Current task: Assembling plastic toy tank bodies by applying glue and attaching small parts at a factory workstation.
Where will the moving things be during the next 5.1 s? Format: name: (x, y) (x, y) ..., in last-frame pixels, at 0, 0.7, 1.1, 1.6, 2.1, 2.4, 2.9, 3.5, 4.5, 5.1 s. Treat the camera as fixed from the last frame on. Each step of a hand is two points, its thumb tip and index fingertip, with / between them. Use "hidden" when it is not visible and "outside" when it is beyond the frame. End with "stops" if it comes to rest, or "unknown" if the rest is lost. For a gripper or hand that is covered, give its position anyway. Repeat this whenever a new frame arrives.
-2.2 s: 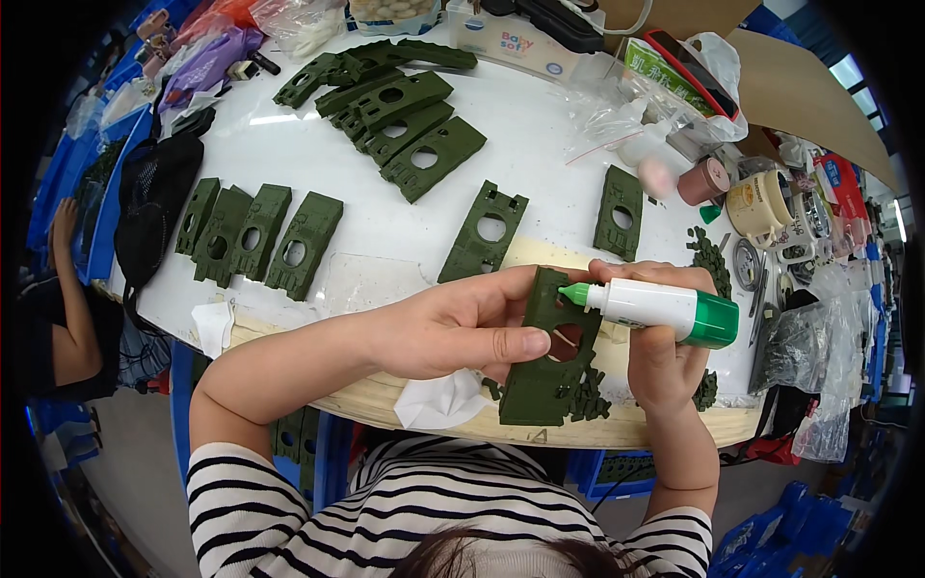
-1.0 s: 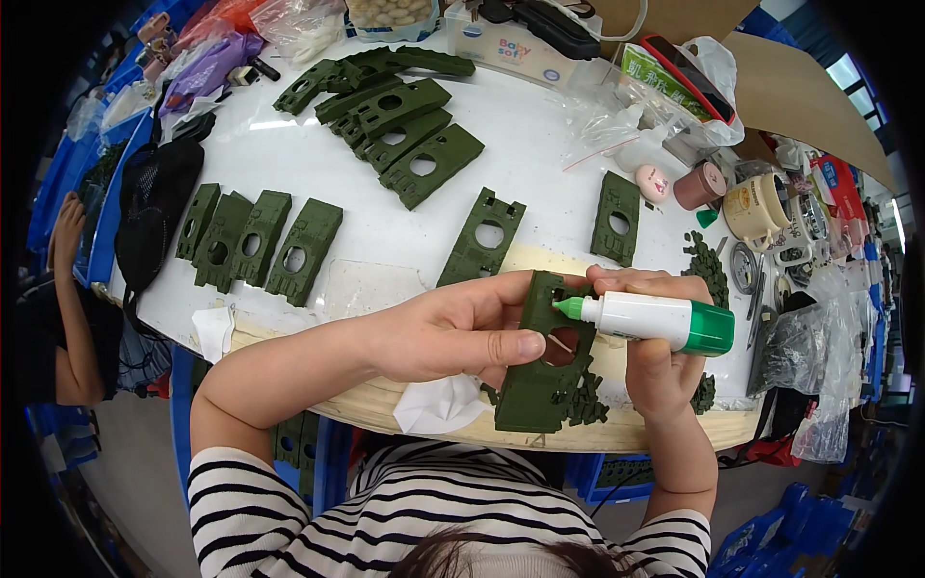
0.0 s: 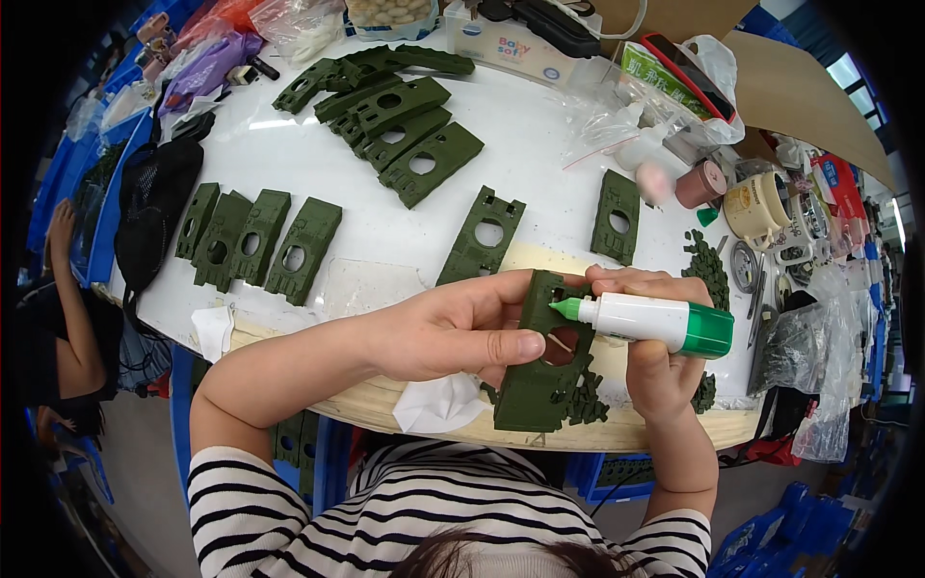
white and green glue bottle: (646, 321) (688, 309) (683, 308) (684, 308) (684, 308) (687, 314) (683, 316) (709, 286) (734, 276) (740, 274)
green toy tank hull: (545, 353) (548, 350) (547, 351) (547, 350) (547, 350) (546, 351) (545, 351) (547, 346) (377, 286) (377, 307)
left hand: (544, 341)/(571, 289) (547, 338)/(576, 275) (544, 339)/(575, 275) (544, 337)/(577, 273) (545, 337)/(576, 273) (547, 334)/(577, 271) (544, 332)/(579, 269) (544, 327)/(577, 267) (400, 310)/(348, 263) (276, 275)/(242, 258)
right hand: (636, 357)/(627, 282) (687, 332)/(667, 276) (679, 332)/(666, 275) (688, 336)/(665, 278) (688, 334)/(665, 277) (691, 340)/(667, 280) (678, 341)/(662, 284) (751, 296)/(698, 268) (770, 287)/(729, 249) (774, 291)/(737, 241)

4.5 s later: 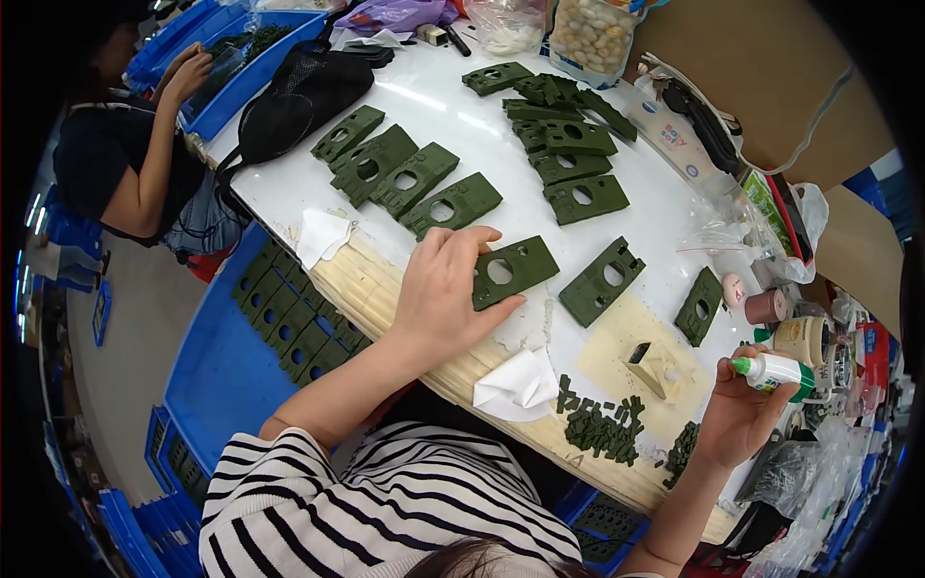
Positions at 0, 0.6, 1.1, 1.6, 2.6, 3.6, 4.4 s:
green toy tank hull: (451, 207) (451, 207) (451, 207) (470, 238) stops
green toy tank hull: (415, 178) (415, 178) (415, 178) (438, 205) stops
green toy tank hull: (377, 165) (377, 165) (377, 165) (377, 165) (420, 173) (431, 174) (406, 177)
left hand: (513, 301)/(494, 241) (426, 217)/(395, 187) (460, 249)/(434, 201) (454, 246)/(429, 211) (415, 199)/(399, 182) (469, 241)/(427, 216) (402, 184)/(374, 176)

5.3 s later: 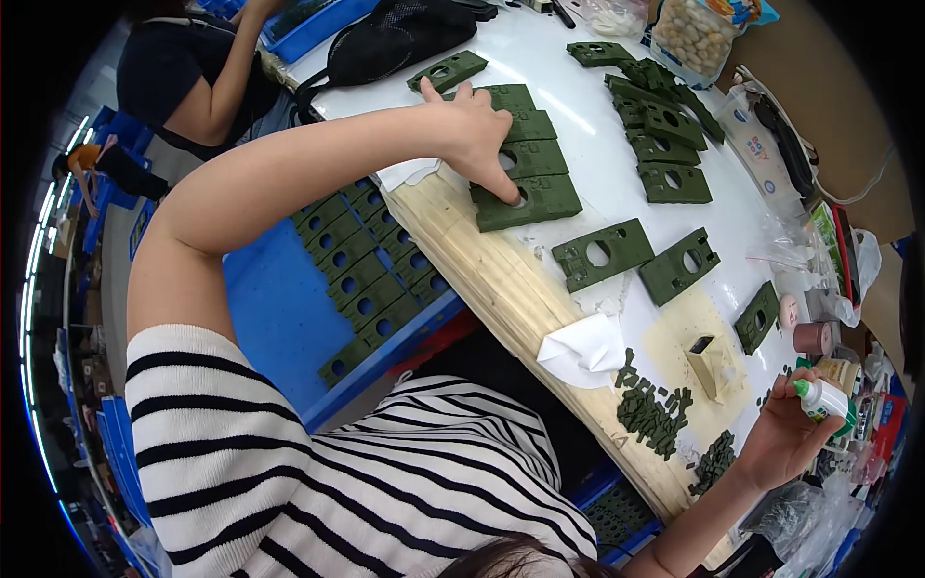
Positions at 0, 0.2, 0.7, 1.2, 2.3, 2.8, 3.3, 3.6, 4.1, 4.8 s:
white and green glue bottle: (824, 400) (823, 397) (831, 393) (841, 386) (843, 390) (844, 394) (834, 393) stops
green toy tank hull: (526, 201) (528, 201) (412, 196) (322, 324) (333, 342) stops
green toy tank hull: (523, 159) (524, 161) (393, 149) (307, 302) (320, 319) stops
green toy tank hull: (516, 127) (518, 130) (378, 111) (293, 282) (307, 295) stops
green toy tank hull: (500, 98) (503, 101) (358, 84) (278, 267) (291, 278) stops
green toy tank hull: (447, 71) (447, 71) (447, 71) (447, 71) (447, 71) (447, 71) (447, 71) (449, 71) (422, 82) (290, 249)
left hand: (506, 200)/(484, 129) (505, 198)/(487, 129) (363, 188)/(349, 120) (310, 330)/(282, 295) (266, 247)/(257, 256) (266, 248)/(266, 261) (450, 79)/(424, 58) (454, 89)/(434, 60) (412, 95)/(404, 66) (287, 263)/(281, 245)

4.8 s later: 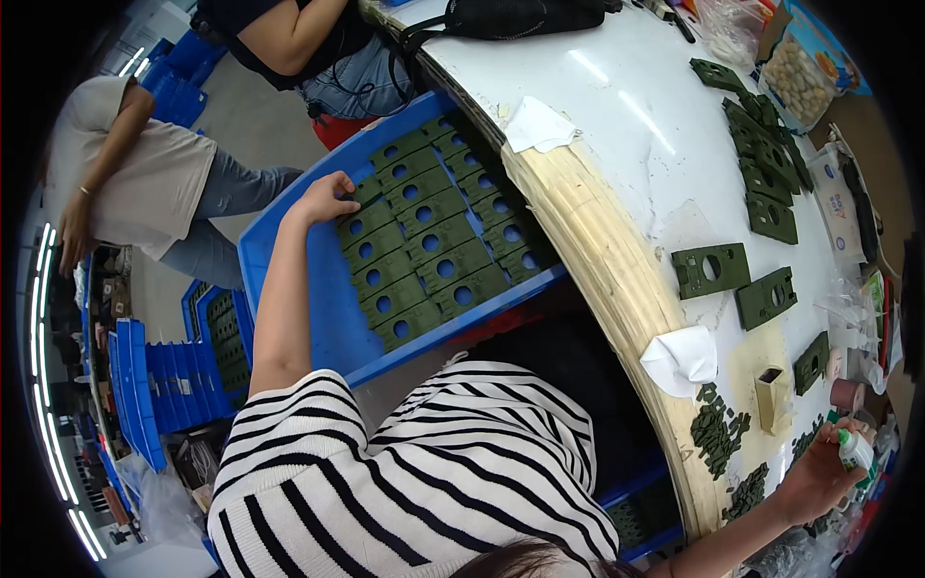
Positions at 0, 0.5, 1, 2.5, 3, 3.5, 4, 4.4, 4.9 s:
white and green glue bottle: (854, 449) (852, 450) (851, 446) (804, 495) (798, 451) (797, 441) stops
green toy tank hull: (358, 195) (355, 196) (357, 195) (718, 173) (799, 249) (774, 280) (791, 298) (759, 282) (751, 318)
small green plastic hatch cover: hidden hidden hidden hidden hidden hidden (847, 385) (818, 369) (819, 373)
left hand: (353, 209)/(349, 189) (351, 205)/(352, 182) (351, 202)/(351, 179) (731, 231)/(772, 144) (819, 292)/(838, 234) (790, 314)/(813, 257) (809, 327)/(833, 268) (782, 315)/(804, 257) (765, 349)/(799, 296)
right hand: (857, 481)/(858, 433) (856, 479)/(855, 433) (856, 475)/(856, 428) (755, 478)/(794, 471) (758, 466)/(783, 438) (783, 458)/(784, 456) (846, 400)/(846, 391) (813, 379)/(822, 356) (816, 384)/(823, 363)

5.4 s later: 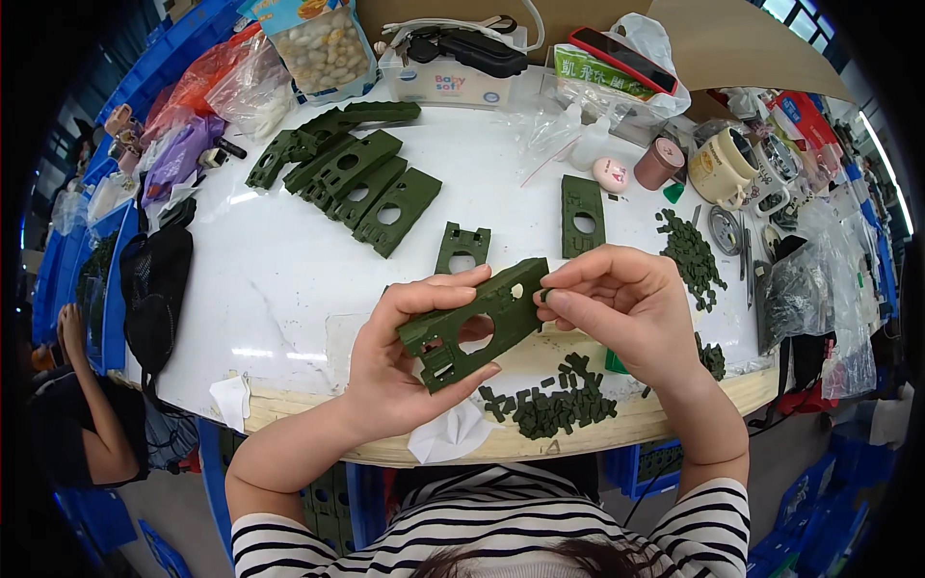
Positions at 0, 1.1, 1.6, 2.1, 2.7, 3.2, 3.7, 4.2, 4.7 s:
green toy tank hull: (477, 324) (482, 334) (482, 336) (481, 340) (426, 253) (434, 261) (438, 293) (462, 340) (463, 370)
small green plastic hatch cover: (543, 296) (531, 305) (526, 307) (523, 312) (457, 215) (469, 227) (486, 288) (505, 355) (507, 387)
small green rectangular plastic piece: hidden hidden hidden hidden hidden hidden (588, 312) (570, 280) (532, 288)
left hand: (486, 369)/(471, 292) (497, 377)/(479, 311) (496, 377)/(484, 315) (493, 384)/(481, 319) (432, 294)/(392, 207) (447, 306)/(404, 216) (418, 312)/(427, 217) (440, 349)/(466, 241) (416, 374)/(485, 262)
right hand: (557, 302)/(545, 282) (547, 321)/(548, 309) (543, 320)/(547, 309) (540, 320)/(555, 317) (545, 358)/(555, 345) (511, 402)/(505, 391) (594, 304)/(575, 266) (579, 288)/(566, 279) (545, 302)/(543, 289)

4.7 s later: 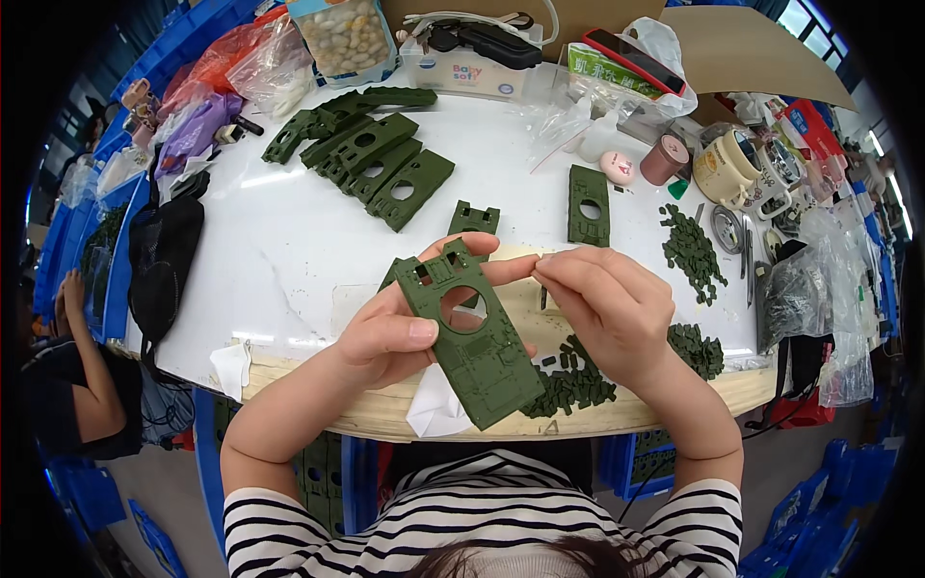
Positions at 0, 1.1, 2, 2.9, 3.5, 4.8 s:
green toy tank hull: (470, 332) (484, 329) (511, 331) (509, 333) (507, 360) (451, 284)
small green rectangular plastic piece: (539, 260) (554, 267) (508, 312) (506, 314) (499, 309) (507, 283)
left hand: (425, 328)/(495, 234) (466, 331)/(491, 229) (509, 361)/(518, 248) (508, 363)/(513, 249) (496, 365)/(519, 249) (481, 324)/(480, 232)
right hand: (550, 275)/(549, 260) (567, 269)/(555, 271) (525, 326)/(531, 318) (521, 325)/(530, 317) (553, 324)/(573, 283) (676, 332)/(679, 323)

